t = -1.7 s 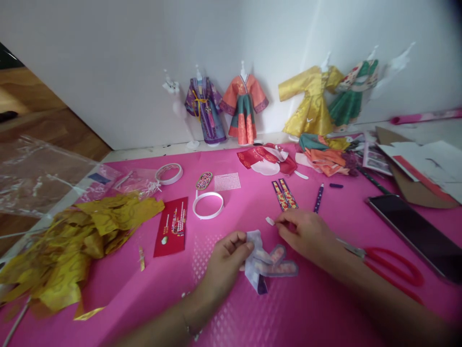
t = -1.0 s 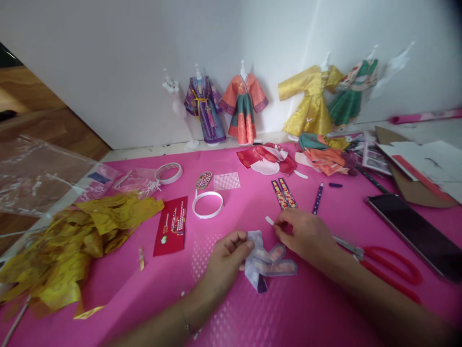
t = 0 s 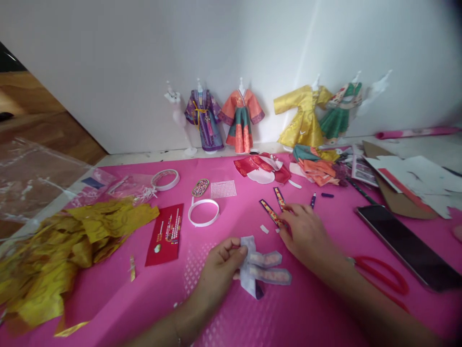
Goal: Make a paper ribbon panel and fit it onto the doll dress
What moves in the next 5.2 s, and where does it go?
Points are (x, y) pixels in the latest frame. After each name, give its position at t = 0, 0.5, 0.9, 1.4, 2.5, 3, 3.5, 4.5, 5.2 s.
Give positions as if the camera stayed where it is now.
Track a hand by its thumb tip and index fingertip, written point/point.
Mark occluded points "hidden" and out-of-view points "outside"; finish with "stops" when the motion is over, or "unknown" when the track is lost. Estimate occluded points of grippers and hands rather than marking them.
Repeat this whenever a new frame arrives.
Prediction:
pale lavender ribbon panel: (257, 268) (257, 267) (257, 267) (256, 267) (256, 266) (257, 270) (256, 269) (265, 281) (262, 278)
navy floral paper strip: (271, 213) (274, 214) (276, 212) (280, 232) (272, 244) (281, 243) (278, 249) (271, 255) (270, 252)
left hand: (253, 248)/(248, 254) (253, 247)/(246, 255) (253, 246)/(247, 254) (252, 246)/(246, 253) (250, 246)/(244, 253) (252, 250)/(245, 254) (253, 250)/(246, 257) (267, 270)/(263, 279) (261, 262)/(261, 270)
right hand: (282, 223)/(278, 222) (282, 221)/(283, 223) (280, 214)/(281, 218) (286, 230)/(275, 226) (277, 238)/(276, 249) (271, 226)/(275, 239) (267, 237)/(271, 245) (260, 244)/(266, 247) (262, 243)/(269, 247)

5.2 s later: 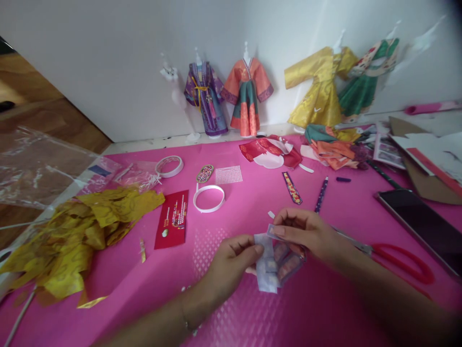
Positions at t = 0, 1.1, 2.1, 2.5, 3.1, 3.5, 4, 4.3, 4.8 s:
navy floral paper strip: (279, 238) (275, 247) stops
right hand: (270, 229)/(277, 233) (266, 244)/(278, 245) (265, 247)/(278, 245) stops

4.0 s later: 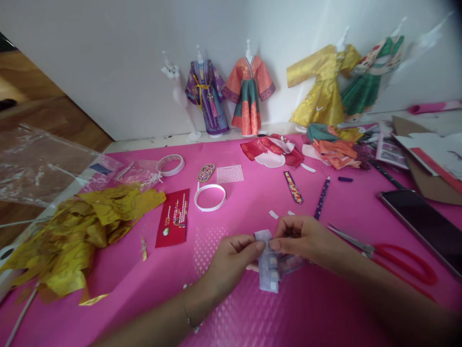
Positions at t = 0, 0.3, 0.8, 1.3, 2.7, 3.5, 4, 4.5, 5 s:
navy floral paper strip: (276, 247) (276, 247) (276, 248) (276, 248) (278, 255) (277, 238) (281, 235) (277, 239) hidden
left hand: (271, 244)/(271, 255) (272, 245)/(270, 256) (274, 248)/(271, 256) (274, 248)/(272, 256) (280, 255)/(269, 254) (269, 246)/(268, 253) (275, 250)/(266, 259) (274, 249)/(268, 256) (281, 255)/(274, 257)
right hand: (265, 249)/(279, 245) (266, 249)/(278, 246) (266, 250)/(278, 246) (266, 249)/(277, 244) (262, 243)/(276, 248) (268, 235)/(278, 238) (272, 227)/(281, 235) (263, 236)/(277, 240) (267, 235)/(276, 246)

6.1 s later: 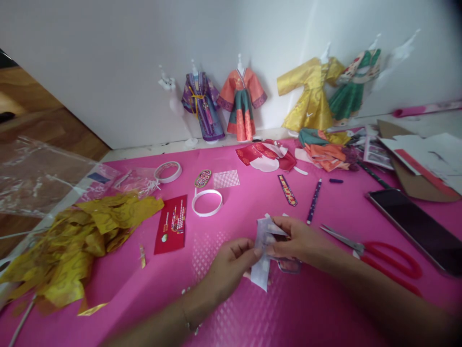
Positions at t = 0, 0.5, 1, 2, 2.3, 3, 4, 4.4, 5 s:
pale lavender ribbon panel: (263, 257) (266, 256) (257, 247) (262, 250) stops
navy floral paper strip: (276, 229) (278, 227) (265, 229) (262, 229) stops
left hand: (267, 250)/(260, 262) (278, 268)/(267, 268) (261, 246)/(258, 248) (273, 257)/(266, 255) (270, 254)/(262, 255) (270, 254)/(265, 256) (271, 260)/(267, 259) stops
right hand: (263, 250)/(269, 245) (264, 250)/(271, 240) (270, 220)/(268, 216) (262, 246)/(269, 250) (263, 251)/(271, 252) (266, 255)/(272, 255) (268, 258)/(274, 257) stops

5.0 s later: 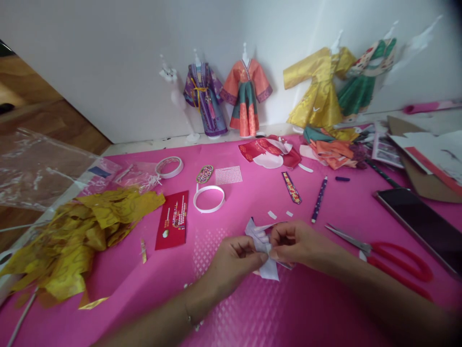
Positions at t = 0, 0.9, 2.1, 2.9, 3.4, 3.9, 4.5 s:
left hand: (274, 257)/(269, 256) (275, 258)/(270, 257) (275, 259)/(269, 255) (276, 258)/(271, 256) (270, 249)/(263, 249) (272, 252)/(266, 253) (272, 253)/(263, 256)
right hand: (272, 256)/(276, 257) (272, 257)/(276, 257) (272, 257)/(278, 257) (270, 254)/(277, 257) (274, 244)/(268, 249) (274, 247)/(268, 257) (275, 248)/(271, 257)

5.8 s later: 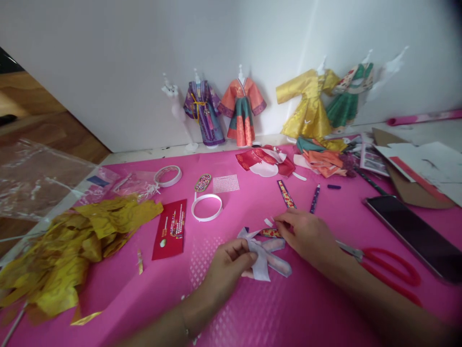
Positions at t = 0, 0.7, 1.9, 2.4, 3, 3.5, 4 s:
pale lavender ribbon panel: (263, 256) (262, 252) (262, 250) (261, 250) (261, 249) (259, 250) (252, 242)
navy floral paper strip: (287, 196) (287, 196) (285, 191) (284, 205) (296, 207) (301, 255) (288, 249)
left hand: (261, 256)/(256, 258) (261, 251)/(261, 250) (258, 244)/(265, 242) (257, 244)/(263, 244) (255, 244)/(260, 244) (255, 243)/(259, 243) (248, 235)/(250, 234)
right hand: (280, 222)/(275, 225) (270, 234)/(274, 247) (281, 216)/(277, 209) (291, 208)/(292, 207) (299, 211)/(293, 216) (273, 228)/(282, 245) (280, 240)/(278, 241)

